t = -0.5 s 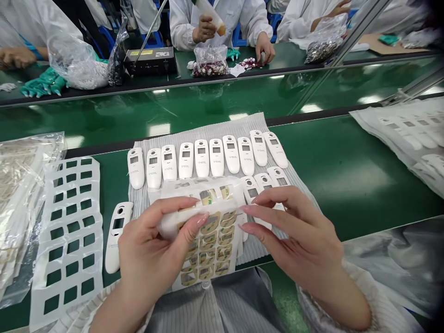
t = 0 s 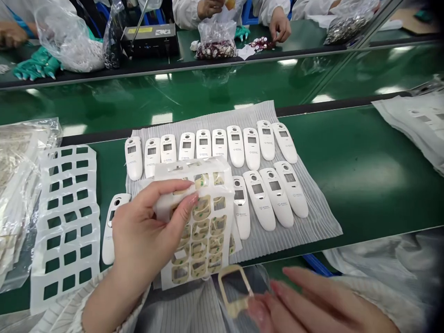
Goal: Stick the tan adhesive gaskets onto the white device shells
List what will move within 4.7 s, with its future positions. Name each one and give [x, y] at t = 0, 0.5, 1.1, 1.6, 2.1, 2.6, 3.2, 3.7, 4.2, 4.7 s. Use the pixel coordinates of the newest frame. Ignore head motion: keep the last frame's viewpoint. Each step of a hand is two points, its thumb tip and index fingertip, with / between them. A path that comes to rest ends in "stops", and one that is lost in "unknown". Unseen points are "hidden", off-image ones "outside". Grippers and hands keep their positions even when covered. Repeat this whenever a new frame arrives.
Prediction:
white backing sheet of tan gaskets: [198, 220] [146, 111] [182, 161] [186, 159] [189, 159] [187, 158] [188, 158] [188, 157] [188, 157] [190, 161]
left hand: [191, 194]/[185, 187] [210, 192]/[207, 162] [243, 214]/[218, 170] [243, 215]/[221, 174] [243, 215]/[221, 175] [243, 215]/[221, 175] [243, 216]/[221, 175] [244, 216]/[221, 175] [243, 214]/[221, 175] [241, 213]/[221, 175]

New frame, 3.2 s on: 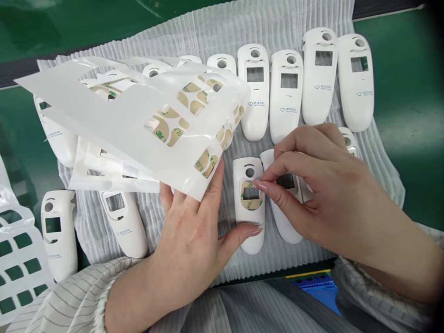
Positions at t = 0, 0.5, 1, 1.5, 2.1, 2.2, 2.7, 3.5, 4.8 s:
white backing sheet of tan gaskets: [151, 125] [151, 123] [149, 122] [158, 131] [161, 134] [161, 134] [166, 135] [165, 135] [137, 138]
white device shell: [249, 205] [250, 205] [251, 207] [255, 209] [257, 210] [256, 211] [253, 213] [252, 214] [284, 269]
tan adhesive gasket: [251, 195] [252, 195] [252, 195] [252, 194] [252, 192] [252, 192] [251, 194] [251, 193] [267, 207]
left hand: [256, 228]/[221, 161] [257, 228]/[221, 160] [254, 223]/[220, 159] [252, 221]/[221, 159] [250, 220]/[223, 160] [251, 221]/[223, 160] [249, 220]/[221, 160] [250, 221]/[222, 160] [251, 233]/[212, 162]
right hand: [266, 178]/[267, 187] [254, 188]/[265, 186] [259, 180]/[266, 188] [256, 178]/[264, 186] [258, 164]/[261, 164] [260, 165]/[263, 170] [252, 182]/[256, 189] [255, 174]/[255, 175] [249, 191]/[268, 165]

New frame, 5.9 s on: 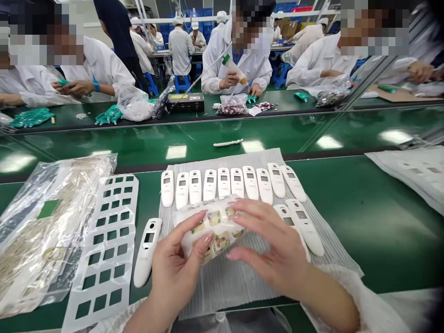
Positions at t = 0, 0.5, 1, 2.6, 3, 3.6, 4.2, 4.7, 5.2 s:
white backing sheet of tan gaskets: [210, 228] [222, 255] [227, 255] [213, 221] [165, 161] [217, 199] [221, 201] stops
white device shell: [286, 220] [286, 220] [286, 220] [272, 240] [252, 237] stops
tan adhesive gasket: hidden hidden hidden hidden [261, 215] [250, 227] stops
left hand: [211, 236]/[204, 215] [241, 270]/[237, 248] [229, 273]/[241, 259] [206, 224]/[194, 200] [220, 223]/[214, 197] [258, 249]/[239, 216] stops
right hand: [230, 242]/[232, 216] [249, 260]/[248, 262] [270, 266]/[264, 262] [261, 231]/[263, 211] [265, 218]/[269, 213] [250, 216]/[250, 221] stops

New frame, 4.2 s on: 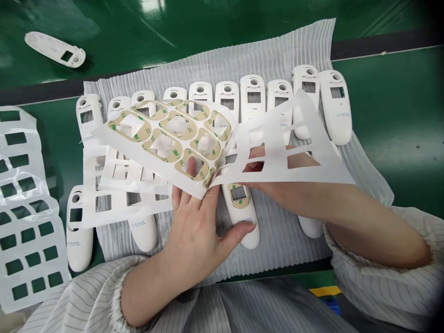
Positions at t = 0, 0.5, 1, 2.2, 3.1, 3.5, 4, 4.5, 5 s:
white device shell: [241, 208] [241, 208] [241, 208] [241, 208] [241, 208] [241, 208] [241, 209] [239, 213] [238, 218]
right hand: [239, 172]/[237, 186] [245, 172]/[240, 182] [242, 172]/[239, 184] [248, 173]/[245, 181] [240, 173]/[246, 182] unknown

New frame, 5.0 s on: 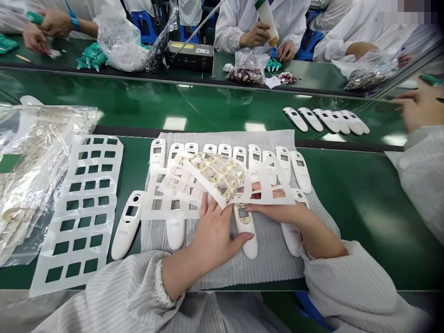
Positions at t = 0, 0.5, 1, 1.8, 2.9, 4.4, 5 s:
white backing sheet of tan gaskets: [214, 181] [202, 177] [205, 180] [204, 181] [208, 174] [218, 223] [214, 252]
white device shell: [246, 228] [246, 229] [243, 237] [233, 229] [227, 219] [94, 90] [94, 90]
tan adhesive gasket: [244, 216] [246, 215] [248, 220] [237, 221] [227, 215] hidden hidden
left hand: [251, 234]/[240, 199] [247, 225]/[236, 193] [250, 244]/[243, 198] [237, 225]/[241, 228] [230, 217]/[235, 226] [225, 273]/[219, 204] [217, 294]/[241, 287]
right hand: [243, 207]/[239, 198] [243, 196]/[250, 197] [252, 196]/[259, 198] [246, 192]/[243, 190] [237, 208]/[238, 192] [240, 248]/[235, 233] [240, 305]/[234, 311]

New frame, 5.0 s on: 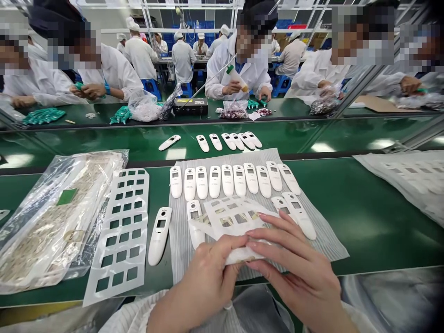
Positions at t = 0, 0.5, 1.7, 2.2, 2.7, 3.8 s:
white backing sheet of tan gaskets: [232, 228] [236, 228] [236, 220] [221, 190] [208, 164] [247, 193]
left hand: [239, 258]/[252, 241] [238, 258]/[254, 247] [239, 251]/[249, 232] unknown
right hand: [254, 258]/[248, 249] [273, 262]/[257, 269] [262, 251]/[258, 249] unknown

